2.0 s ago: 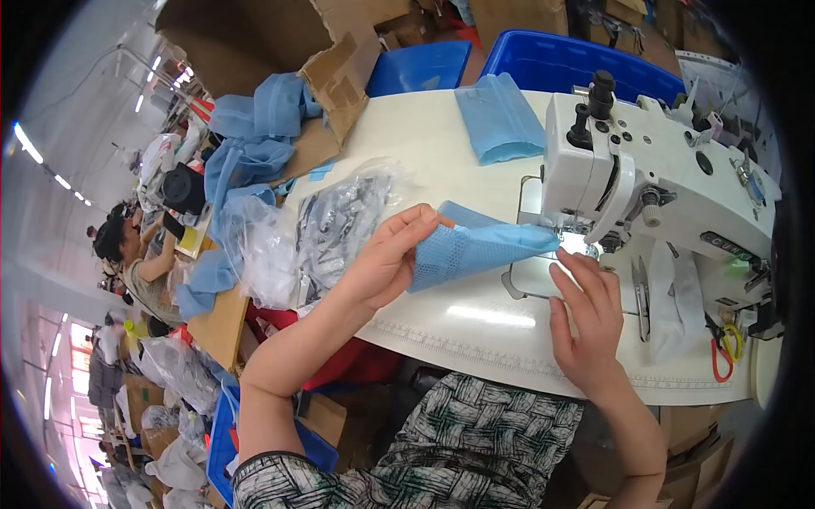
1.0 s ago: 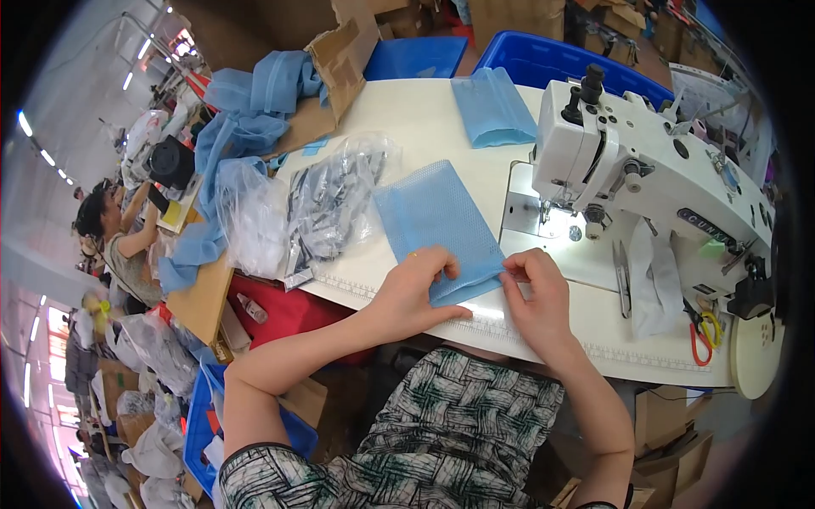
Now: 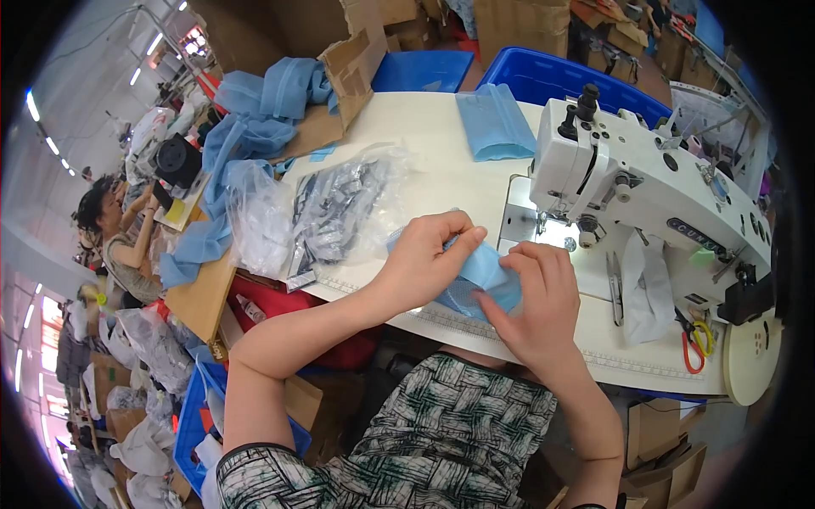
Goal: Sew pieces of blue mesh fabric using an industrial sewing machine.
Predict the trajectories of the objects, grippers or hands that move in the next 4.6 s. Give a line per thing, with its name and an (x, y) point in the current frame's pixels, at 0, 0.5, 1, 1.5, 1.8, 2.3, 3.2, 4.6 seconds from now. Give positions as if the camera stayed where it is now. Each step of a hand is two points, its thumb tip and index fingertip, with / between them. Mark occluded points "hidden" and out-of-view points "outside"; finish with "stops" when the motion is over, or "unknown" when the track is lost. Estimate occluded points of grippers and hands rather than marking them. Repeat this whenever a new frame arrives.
blue mesh fabric pouch: (469, 267) (472, 268) (471, 264) (466, 247) (461, 240) (462, 240) (462, 245) (474, 259)
left hand: (476, 231)/(466, 251) (505, 283)/(508, 258) (500, 283)/(508, 264) (500, 269)/(503, 253) (499, 259)/(499, 253) (508, 275)/(505, 258) (507, 259)/(509, 254) (484, 286)/(487, 270)
right hand: (497, 291)/(507, 264) (519, 276)/(519, 269) (524, 275)/(519, 268) (520, 266)/(521, 260) (519, 269)/(524, 265) (524, 271)/(529, 265) (525, 278)/(528, 261) (501, 293)/(512, 289)

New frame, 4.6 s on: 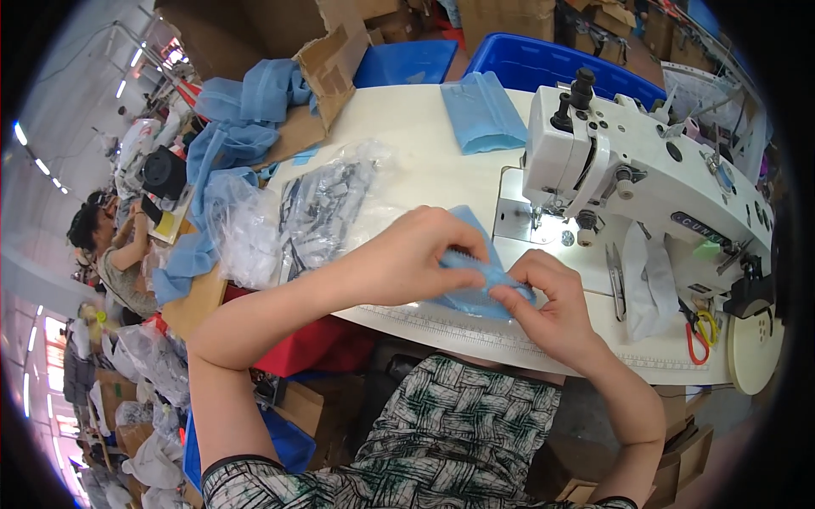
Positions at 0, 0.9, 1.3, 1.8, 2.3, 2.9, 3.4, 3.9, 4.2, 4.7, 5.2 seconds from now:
blue mesh fabric pouch: (466, 262) (480, 292) (478, 288) (464, 277) (456, 266) (456, 264) (462, 280) (461, 268) stops
left hand: (478, 291)/(480, 273) (526, 258)/(520, 242) (529, 257)/(536, 239) (510, 299)/(496, 295) (505, 278)/(509, 270) (519, 263)/(525, 262) (521, 268)/(521, 260) (527, 264)/(525, 254) (521, 260)/(520, 262) (528, 254)/(525, 255) (522, 260)/(520, 257)
right hand: (496, 297)/(508, 292) (533, 312)/(535, 294) (533, 310)/(526, 286) (532, 306)/(529, 294) (533, 298)/(536, 288) (524, 274)/(544, 272) (531, 285)/(539, 277) (537, 281)/(548, 276) (534, 283)/(545, 279) (537, 275)/(544, 275) (530, 270)/(536, 268)

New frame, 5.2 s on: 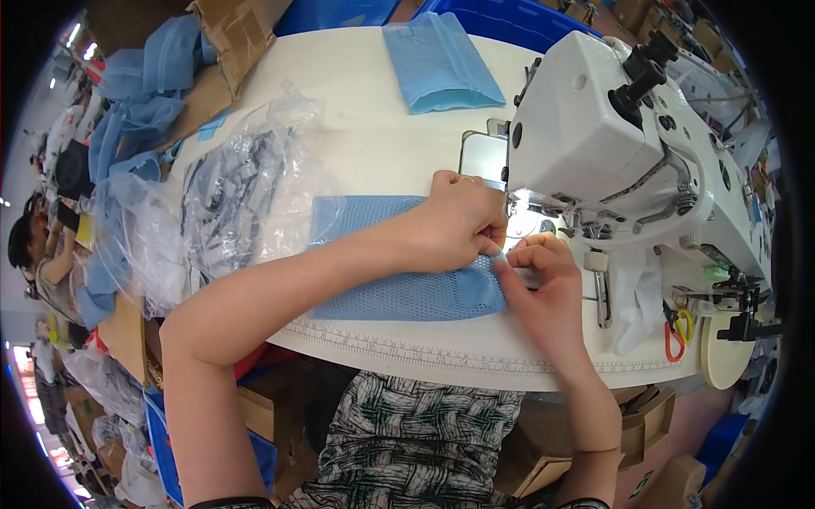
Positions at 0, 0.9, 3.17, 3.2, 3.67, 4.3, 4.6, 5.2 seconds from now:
blue mesh fabric pouch: (405, 262) (399, 249) (425, 230) (424, 230) (429, 229) stops
left hand: (488, 252)/(485, 249) (482, 248)/(490, 241) (450, 254)/(495, 231) (451, 254)/(497, 231) (463, 256)/(500, 235) stops
right hand: (499, 267)/(506, 264) (489, 290)/(487, 264) (526, 265)/(516, 236) (526, 266)/(515, 238) (529, 264)/(524, 240) (517, 255)/(512, 231) (519, 260)/(520, 233) (516, 250)/(517, 236)

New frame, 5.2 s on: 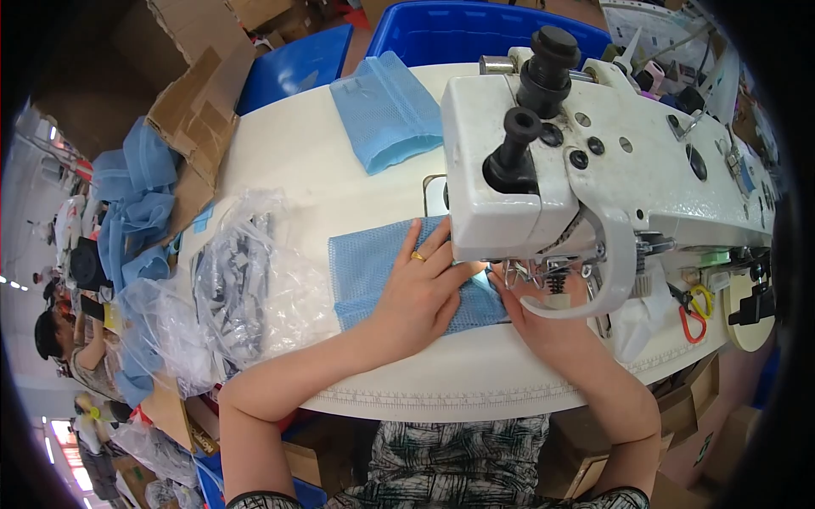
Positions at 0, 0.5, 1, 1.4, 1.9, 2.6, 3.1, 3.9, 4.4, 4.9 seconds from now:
left hand: (449, 296)/(478, 270) (449, 294)/(479, 271) (456, 291)/(469, 289) (456, 318)/(467, 316) (466, 284)/(469, 277) (497, 278)/(481, 295) (491, 279)/(481, 296) (490, 321)/(476, 320) (458, 286)/(463, 269) (449, 292)/(477, 279)
right hand: (501, 281)/(499, 268) (498, 280)/(500, 271) (510, 274)/(524, 262) (514, 310)/(503, 304) (502, 310)/(496, 298) (505, 345)/(486, 336) (526, 309)/(519, 281) (506, 319)/(486, 284) (516, 324)/(488, 286) (520, 317)/(494, 283)

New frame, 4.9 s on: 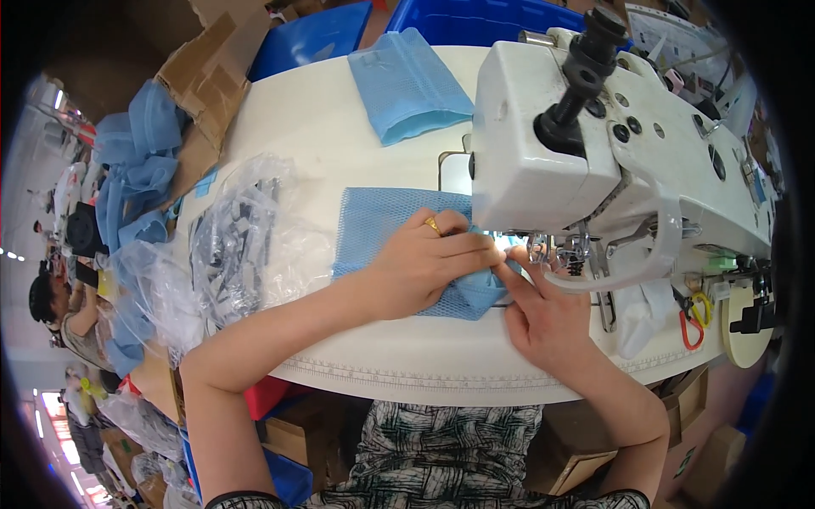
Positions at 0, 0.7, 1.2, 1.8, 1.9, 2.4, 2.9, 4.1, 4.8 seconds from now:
blue mesh fabric pouch: (414, 249) (417, 256) (417, 259) (417, 251) (417, 252) (402, 255) (438, 235) (408, 260) (408, 240)
left hand: (456, 271)/(486, 259) (458, 273)/(492, 258) (455, 275)/(489, 257) (446, 270)/(486, 257) (443, 270)/(482, 265) (498, 325)/(470, 314) (502, 251)/(493, 242) (513, 274)/(498, 292) (507, 261)/(493, 266)
right hand: (525, 303)/(502, 266) (528, 295)/(508, 256) (529, 298)/(509, 262) (526, 291)/(511, 263) (516, 300)/(499, 286) (515, 313)/(500, 308) (525, 290)/(511, 283) (504, 317)/(503, 314) (515, 308)/(508, 300)

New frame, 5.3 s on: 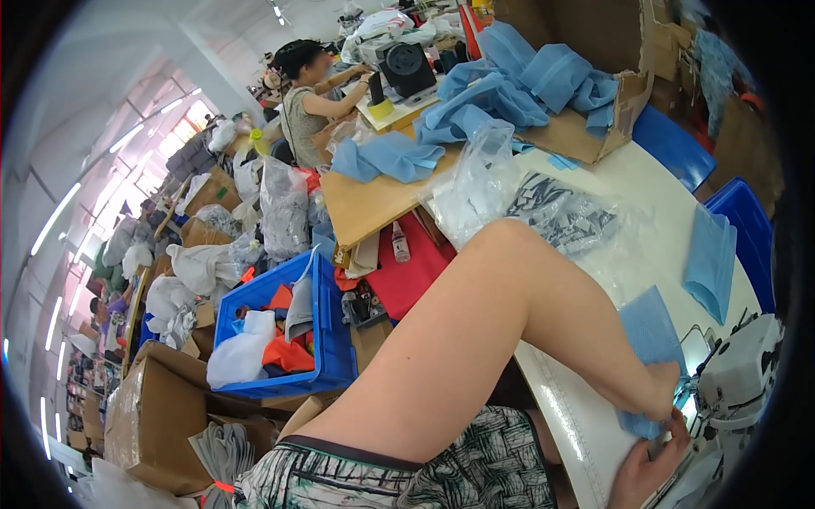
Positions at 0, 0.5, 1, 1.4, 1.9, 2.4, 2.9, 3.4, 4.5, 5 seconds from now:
blue mesh fabric pouch: (649, 356) (646, 360) (646, 359) (629, 349) (651, 371) (663, 387) (646, 388) (647, 382) (651, 384) (640, 371)
left hand: (653, 411)/(654, 396) (653, 416)/(649, 409) (647, 422)/(646, 416) (646, 412)/(636, 412) (666, 446)/(667, 439) (675, 445)/(677, 438) (668, 421)/(667, 417) (673, 406)/(669, 406) (662, 424)/(667, 421) (657, 415)/(659, 419)
right hand: (649, 446)/(678, 412) (649, 438)/(672, 405) (648, 438)/(665, 411) (670, 405)/(662, 398) (679, 425)/(684, 430) (681, 439)/(686, 439) (675, 441)/(675, 445) (671, 436)/(674, 438) (664, 451)/(679, 420) (662, 448)/(669, 422)

